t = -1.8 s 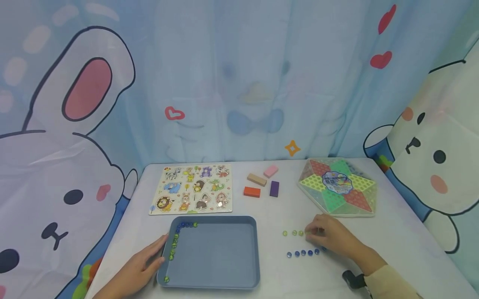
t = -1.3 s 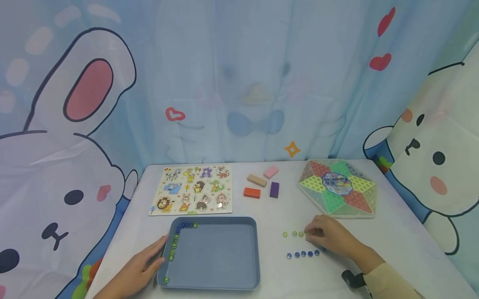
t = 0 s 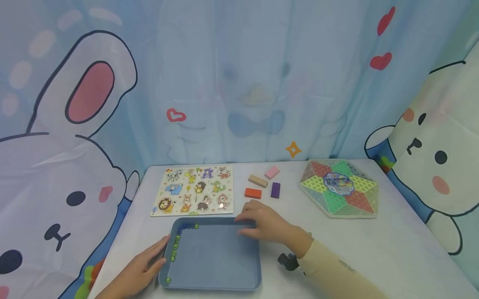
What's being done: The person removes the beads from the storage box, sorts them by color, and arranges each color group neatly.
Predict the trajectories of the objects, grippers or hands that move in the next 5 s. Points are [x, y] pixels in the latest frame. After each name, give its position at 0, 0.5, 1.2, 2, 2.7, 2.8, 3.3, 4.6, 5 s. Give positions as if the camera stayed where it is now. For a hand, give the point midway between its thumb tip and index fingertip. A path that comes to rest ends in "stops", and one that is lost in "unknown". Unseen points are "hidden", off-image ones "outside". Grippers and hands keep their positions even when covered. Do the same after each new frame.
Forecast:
green glass bead: [174, 253] [174, 253] [174, 256] [175, 258] [189, 232] [195, 225] [219, 216] [298, 213] [315, 222]
right hand: [243, 229] [199, 249] [181, 259] [181, 260] [195, 234] [201, 228] [225, 217] [304, 216] [322, 224]

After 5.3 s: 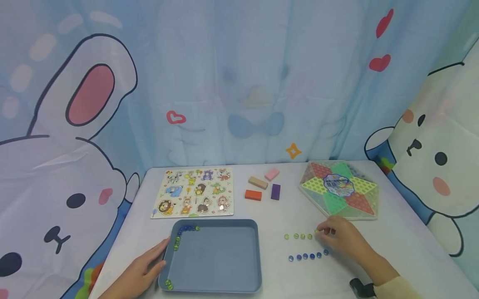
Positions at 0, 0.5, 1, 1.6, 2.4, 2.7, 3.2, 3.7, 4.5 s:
green glass bead: [168, 282] [168, 282] [168, 282] [168, 282] [168, 282] [168, 282] [168, 282] [171, 283] [178, 279]
right hand: [323, 234] [323, 237] [323, 224] [252, 230] [189, 277] [182, 284] [178, 286] [181, 287] [186, 280]

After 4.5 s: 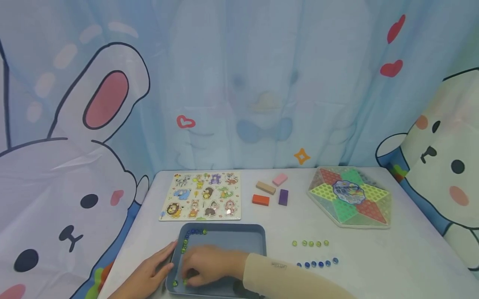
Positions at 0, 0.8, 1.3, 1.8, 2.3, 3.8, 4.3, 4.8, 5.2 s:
green glass bead: [185, 282] [227, 230] [265, 218] [301, 220] [325, 229] [333, 242] stops
right hand: [192, 283] [234, 233] [272, 220] [309, 222] [332, 231] [331, 228] [259, 232] [208, 252] [190, 277]

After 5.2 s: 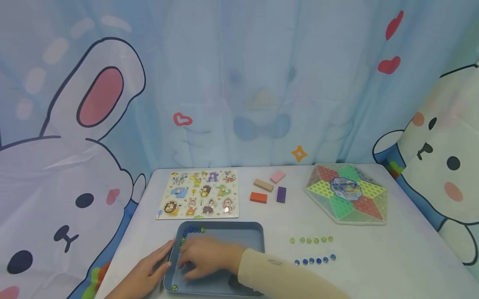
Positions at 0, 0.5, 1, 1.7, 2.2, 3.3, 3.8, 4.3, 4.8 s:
green glass bead: [174, 288] [175, 288] [182, 283] [201, 246] [228, 226] [288, 219] [317, 223] [337, 234] [338, 238]
right hand: [188, 275] [183, 288] [188, 284] [207, 249] [234, 229] [294, 221] [322, 225] [342, 235] [344, 240]

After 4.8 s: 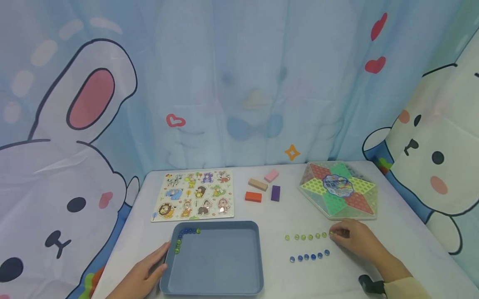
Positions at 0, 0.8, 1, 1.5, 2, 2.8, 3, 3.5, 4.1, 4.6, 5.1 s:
green glass bead: [178, 246] [178, 246] [178, 246] [178, 246] [178, 246] [178, 251] [178, 253] [191, 242] [231, 222] [264, 213] [303, 214]
right hand: [337, 235] [270, 217] [242, 221] [203, 241] [185, 251] [183, 256] [184, 255] [197, 242] [237, 223] [270, 215] [309, 215]

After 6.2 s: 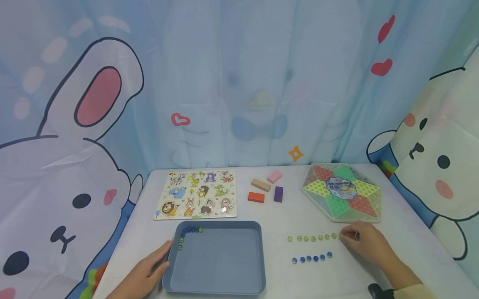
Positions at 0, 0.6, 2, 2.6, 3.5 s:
green glass bead: [180, 248] [180, 248] [180, 248] [181, 247] [218, 219]
right hand: [346, 236] [349, 218] [186, 242] [187, 247] [224, 219]

